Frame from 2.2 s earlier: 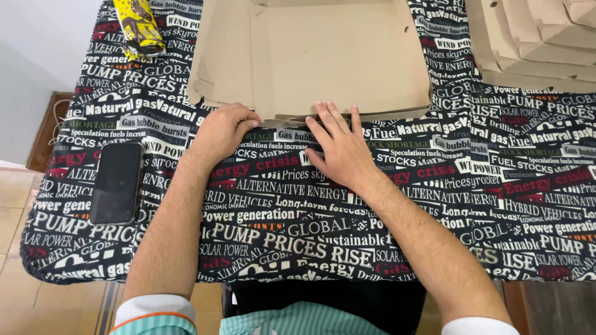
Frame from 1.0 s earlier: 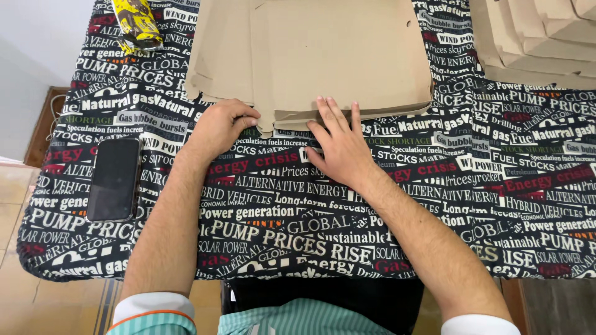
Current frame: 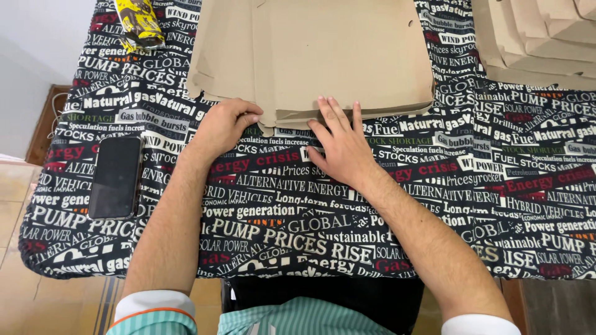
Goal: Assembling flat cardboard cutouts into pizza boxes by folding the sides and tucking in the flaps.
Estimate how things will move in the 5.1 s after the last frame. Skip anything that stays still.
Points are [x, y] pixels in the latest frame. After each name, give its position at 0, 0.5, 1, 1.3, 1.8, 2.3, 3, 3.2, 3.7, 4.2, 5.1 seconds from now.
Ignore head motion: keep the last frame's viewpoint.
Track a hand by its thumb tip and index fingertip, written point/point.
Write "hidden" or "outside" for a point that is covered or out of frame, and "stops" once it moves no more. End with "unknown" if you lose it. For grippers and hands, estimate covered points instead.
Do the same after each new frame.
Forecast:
brown cardboard pizza box: [342, 51] [344, 53] [346, 53] [346, 53] [346, 52] [345, 46] [345, 49] [338, 61] [327, 53] [334, 51] [357, 60]
left hand: [258, 116]/[261, 113] [268, 110]/[265, 106] [280, 109]/[274, 105] [285, 109]/[278, 106] [268, 125]/[262, 104] [281, 118]/[277, 114] [275, 115]/[272, 95] [260, 104]/[270, 95] [310, 153]/[330, 134] [260, 109]/[259, 85] [296, 132]/[295, 124]
right hand: [309, 147]/[310, 122] [309, 147]/[310, 122] [309, 147]/[309, 121] [308, 147]/[309, 122] [310, 145]/[310, 115] [311, 146]/[310, 114] [342, 123]/[335, 113] [342, 128]/[332, 126] [365, 111]/[356, 101] [342, 131]/[349, 120] [320, 135]/[318, 130]

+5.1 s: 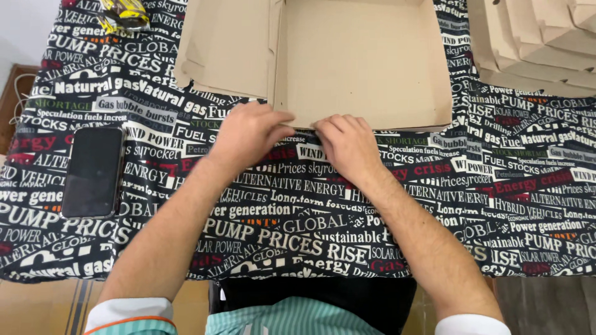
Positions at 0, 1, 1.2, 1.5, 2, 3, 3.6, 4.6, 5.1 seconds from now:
brown cardboard pizza box: [359, 56] [360, 61] [360, 62] [361, 65] [364, 67] [364, 64] [364, 67] stops
left hand: [293, 128]/[292, 120] [274, 130]/[274, 127] [273, 128]/[273, 125] [276, 126]/[277, 124] [283, 123]/[281, 118] [288, 114]/[288, 111] [274, 132]/[272, 129] [278, 133]/[278, 130] [298, 129]/[292, 126]

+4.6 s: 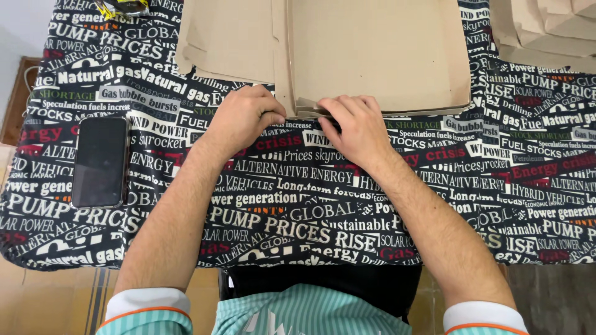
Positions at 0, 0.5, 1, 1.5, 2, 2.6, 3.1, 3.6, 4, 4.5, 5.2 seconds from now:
brown cardboard pizza box: [375, 47] [378, 47] [376, 47] [378, 41] [377, 32] [380, 26] [388, 20] [409, 32] [398, 29] [387, 23] [382, 21]
left hand: [284, 118]/[284, 116] [304, 114]/[298, 111] [310, 109]/[301, 108] [299, 97]/[292, 88] [305, 105]/[296, 90] [306, 106]/[295, 76] [307, 107]/[302, 90] [305, 107]/[270, 57] [303, 106]/[281, 61] [303, 93]/[290, 63] [302, 96]/[296, 77]
right hand: [320, 118]/[320, 103] [321, 119]/[320, 102] [318, 119]/[319, 102] [330, 110]/[326, 104] [318, 111]/[312, 105] [321, 89]/[322, 88] outside [545, 45]/[559, 26] [508, 78]/[486, 82] [456, 82]/[441, 98] [454, 95]/[479, 76]

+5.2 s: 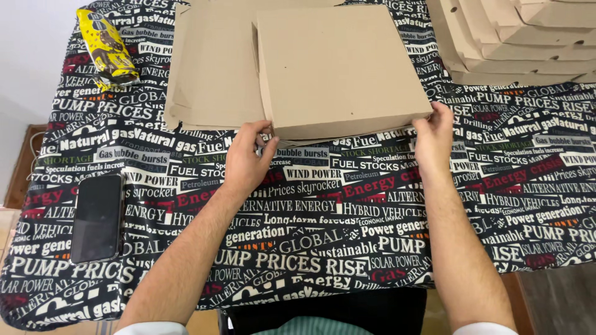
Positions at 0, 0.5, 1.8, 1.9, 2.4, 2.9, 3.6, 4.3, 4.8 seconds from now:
brown cardboard pizza box: [337, 70] [337, 69] [338, 64] [338, 65] [337, 64] [339, 65] [338, 68] [341, 77] [332, 86]
left hand: [277, 139]/[270, 123] [272, 137]/[272, 120] [272, 133]/[271, 116] [273, 133]/[271, 116] [272, 130]/[272, 116] [274, 132]/[271, 116] [278, 135]/[273, 123] [291, 144]/[273, 120] [282, 138]/[268, 128]
right hand: [413, 122]/[432, 103] [411, 118]/[428, 95] [408, 119]/[423, 98] [409, 119]/[423, 98] [407, 119]/[421, 98] [409, 119]/[423, 97] [408, 119]/[421, 100] [421, 111]/[430, 102] [395, 130]/[410, 111]

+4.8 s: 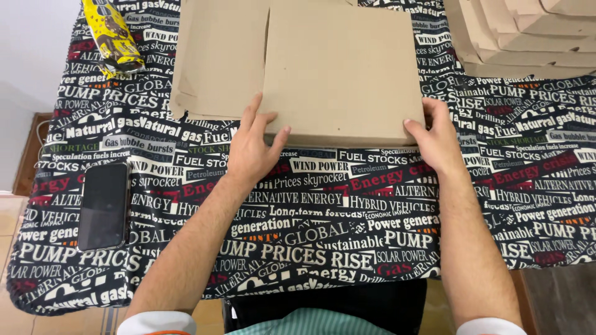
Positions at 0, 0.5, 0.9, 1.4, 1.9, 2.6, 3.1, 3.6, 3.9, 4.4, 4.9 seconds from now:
brown cardboard pizza box: [341, 74] [336, 100] [336, 97] [332, 98] [339, 84] [317, 79] [312, 82] [313, 106] [310, 106] [301, 108] outside
left hand: [288, 128]/[274, 117] [272, 123]/[271, 104] [269, 124]/[268, 99] [300, 194]/[273, 130] [286, 158]/[279, 120] [235, 108]/[224, 93] [222, 103]/[213, 99] [185, 102]/[204, 99] [181, 95]/[198, 100] [153, 120]/[163, 72] [235, 112]/[227, 95]
right hand: [404, 121]/[421, 101] [407, 120]/[415, 99] [410, 119]/[411, 98] [397, 120]/[401, 102] [408, 115]/[409, 102] [411, 118]/[402, 103] [394, 129]/[419, 84] [400, 130]/[402, 99] [399, 137]/[394, 105] [391, 129]/[398, 110] [440, 98]/[442, 106]

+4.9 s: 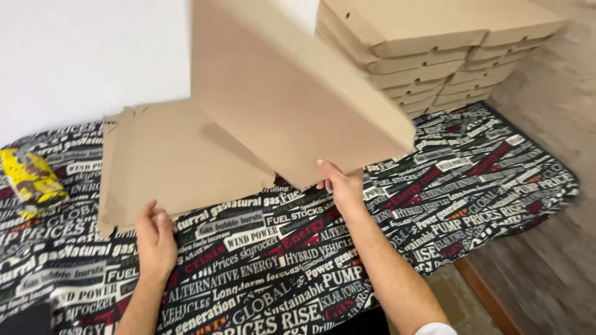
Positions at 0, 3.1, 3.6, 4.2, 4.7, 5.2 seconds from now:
brown cardboard pizza box: [293, 98] outside outside outside hidden hidden
flat cardboard cutout: [184, 160] [184, 160] [184, 160] [184, 160] [219, 123] [212, 139]
right hand: [318, 161]/[323, 166] [453, 2]/outside [452, 1]/outside [367, 125]/[365, 119] [260, 168]/[251, 150] [251, 170]/[245, 168]

